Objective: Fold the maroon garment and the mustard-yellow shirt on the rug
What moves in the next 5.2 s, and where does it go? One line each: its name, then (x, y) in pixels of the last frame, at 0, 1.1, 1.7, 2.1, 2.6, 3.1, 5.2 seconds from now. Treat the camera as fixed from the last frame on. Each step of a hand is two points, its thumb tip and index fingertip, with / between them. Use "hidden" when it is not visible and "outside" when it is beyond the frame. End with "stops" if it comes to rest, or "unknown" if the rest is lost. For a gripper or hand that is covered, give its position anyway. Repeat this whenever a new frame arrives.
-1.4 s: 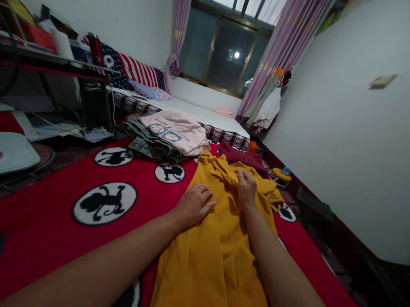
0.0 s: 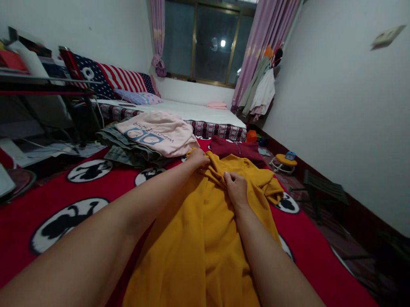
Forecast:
mustard-yellow shirt: (211, 230) (208, 224) (213, 213) (213, 214) (211, 211) (211, 214) (208, 226)
left hand: (209, 160)/(208, 160) (199, 174)/(202, 172) (201, 177)/(205, 177) (201, 176)/(205, 173) (200, 175)/(207, 172) (196, 171)/(198, 162) (179, 155)/(183, 153)
right hand: (226, 172)/(226, 183) (214, 175)/(212, 173) (200, 157)/(202, 150) (210, 161)/(209, 159) (208, 141)/(208, 141) (203, 149)/(204, 144) (204, 113)/(199, 115)

